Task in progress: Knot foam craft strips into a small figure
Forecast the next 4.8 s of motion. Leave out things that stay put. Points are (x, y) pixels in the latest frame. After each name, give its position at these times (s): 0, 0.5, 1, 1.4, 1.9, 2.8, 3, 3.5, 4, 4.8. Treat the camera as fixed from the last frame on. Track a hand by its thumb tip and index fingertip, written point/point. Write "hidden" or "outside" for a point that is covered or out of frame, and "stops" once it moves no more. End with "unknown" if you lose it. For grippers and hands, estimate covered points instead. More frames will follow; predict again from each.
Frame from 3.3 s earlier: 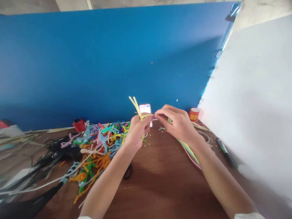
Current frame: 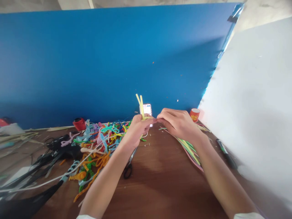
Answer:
yellow twisted craft strip figure: (144, 118) (153, 122) (143, 118) (144, 119) (144, 118) (155, 118) (159, 118) (159, 117) (154, 114) (153, 114)
left hand: (157, 120)/(152, 123) (154, 120)/(155, 123) (153, 115)/(152, 120) (156, 115)/(153, 121) (158, 116)/(155, 119) (157, 120)/(154, 128) (160, 122)/(157, 127) (159, 120)/(158, 122) (154, 113)/(155, 123) (155, 112)/(151, 124)
right hand: (162, 118)/(159, 122) (158, 116)/(161, 121) (157, 117)/(157, 120) (157, 117)/(159, 123) (158, 116)/(161, 123) (161, 114)/(161, 113) (159, 115)/(160, 118) (165, 108)/(169, 112) (161, 113)/(158, 114) (160, 117)/(157, 118)

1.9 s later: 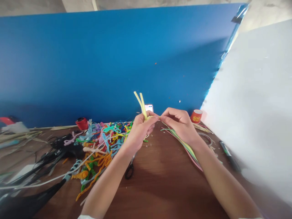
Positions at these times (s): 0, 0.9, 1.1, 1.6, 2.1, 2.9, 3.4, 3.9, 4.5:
yellow twisted craft strip figure: (146, 119) (157, 119) (161, 118) (161, 117) (156, 115) (155, 115) (156, 116) (154, 115) (158, 116)
left hand: (160, 116)/(157, 120) (159, 120)/(156, 129) (162, 123)/(159, 128) (161, 121)/(160, 122) (157, 113)/(157, 124) (157, 113)/(153, 125) (156, 114)/(153, 128) (155, 115)/(151, 127) (158, 118)/(158, 124)
right hand: (161, 117)/(163, 123) (163, 115)/(163, 114) (161, 116)/(162, 118) (167, 109)/(171, 113) (164, 114)/(160, 115) (162, 117)/(159, 119) (164, 116)/(159, 119) (158, 118)/(156, 122) (160, 119)/(162, 126)

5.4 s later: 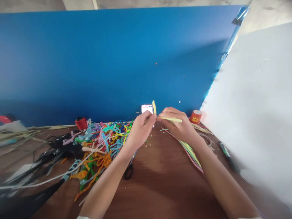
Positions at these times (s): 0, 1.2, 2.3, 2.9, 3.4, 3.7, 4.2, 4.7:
right hand: (160, 119)/(159, 124) (163, 114)/(164, 120) (161, 117)/(160, 120) (158, 114)/(162, 123) (162, 117)/(157, 115) (162, 120)/(154, 117) (161, 115)/(166, 123) (161, 116)/(165, 118)

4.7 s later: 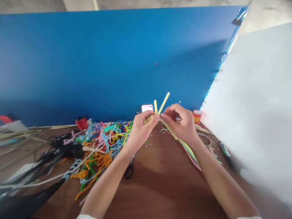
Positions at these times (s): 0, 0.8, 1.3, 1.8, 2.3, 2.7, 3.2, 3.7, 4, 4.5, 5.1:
yellow twisted craft strip figure: (157, 114) (157, 115) (155, 113) (151, 112) (154, 113) (154, 114) (156, 115) (156, 116) (158, 115) (161, 115) (153, 114)
left hand: (160, 115)/(159, 121) (160, 115)/(158, 123) (157, 114)/(154, 121) (152, 110)/(147, 121) (155, 112)/(154, 124) (154, 114)/(155, 123) (157, 117)/(157, 123) (157, 119)/(154, 122) (158, 118)/(156, 122) (160, 119)/(158, 120) (157, 117)/(150, 122)
right hand: (161, 116)/(165, 118) (164, 117)/(162, 122) (159, 114)/(159, 122) (160, 120)/(154, 120) (161, 118)/(155, 118) (161, 118)/(157, 117) (165, 116)/(161, 119) (162, 117)/(161, 123) (160, 116)/(165, 123) (162, 114)/(164, 121) (161, 129)/(153, 116)

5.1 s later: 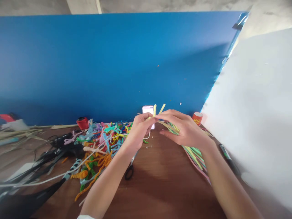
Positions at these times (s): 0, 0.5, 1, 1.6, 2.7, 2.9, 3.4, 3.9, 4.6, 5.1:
yellow twisted craft strip figure: (155, 116) (157, 119) (158, 116) (154, 115) (165, 120) (158, 117) (154, 117) (156, 116) (151, 116) (155, 119)
left hand: (159, 119)/(152, 124) (164, 118)/(155, 126) (161, 117)/(158, 124) (158, 114)/(152, 123) (166, 123)/(165, 127) (165, 119)/(160, 127) (161, 116)/(154, 125) (160, 117)/(158, 123) (160, 115)/(152, 123) (162, 118)/(153, 126)
right hand: (163, 131)/(154, 118) (163, 124)/(160, 122) (162, 118)/(166, 127) (162, 122)/(160, 118) (165, 116)/(170, 126) (163, 115)/(168, 126) (164, 121)/(161, 122) (162, 116)/(164, 124) (158, 134)/(156, 119) (162, 131)/(157, 124)

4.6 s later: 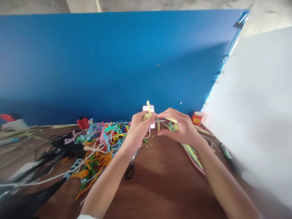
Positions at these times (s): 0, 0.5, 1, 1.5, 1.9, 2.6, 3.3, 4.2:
yellow twisted craft strip figure: (151, 116) (155, 118) (157, 117) (161, 117) (152, 116) (154, 116) (155, 116) (159, 116)
left hand: (160, 114)/(152, 122) (162, 117)/(153, 125) (165, 118)/(158, 126) (163, 120)/(161, 123) (160, 116)/(157, 121) (161, 119)/(156, 125) (162, 118)/(156, 125) (161, 119)/(159, 121)
right hand: (158, 133)/(156, 118) (162, 130)/(157, 123) (165, 120)/(168, 126) (164, 114)/(171, 123) (162, 121)/(169, 122) (165, 122)/(161, 121) (167, 117)/(163, 121) (165, 117)/(166, 124)

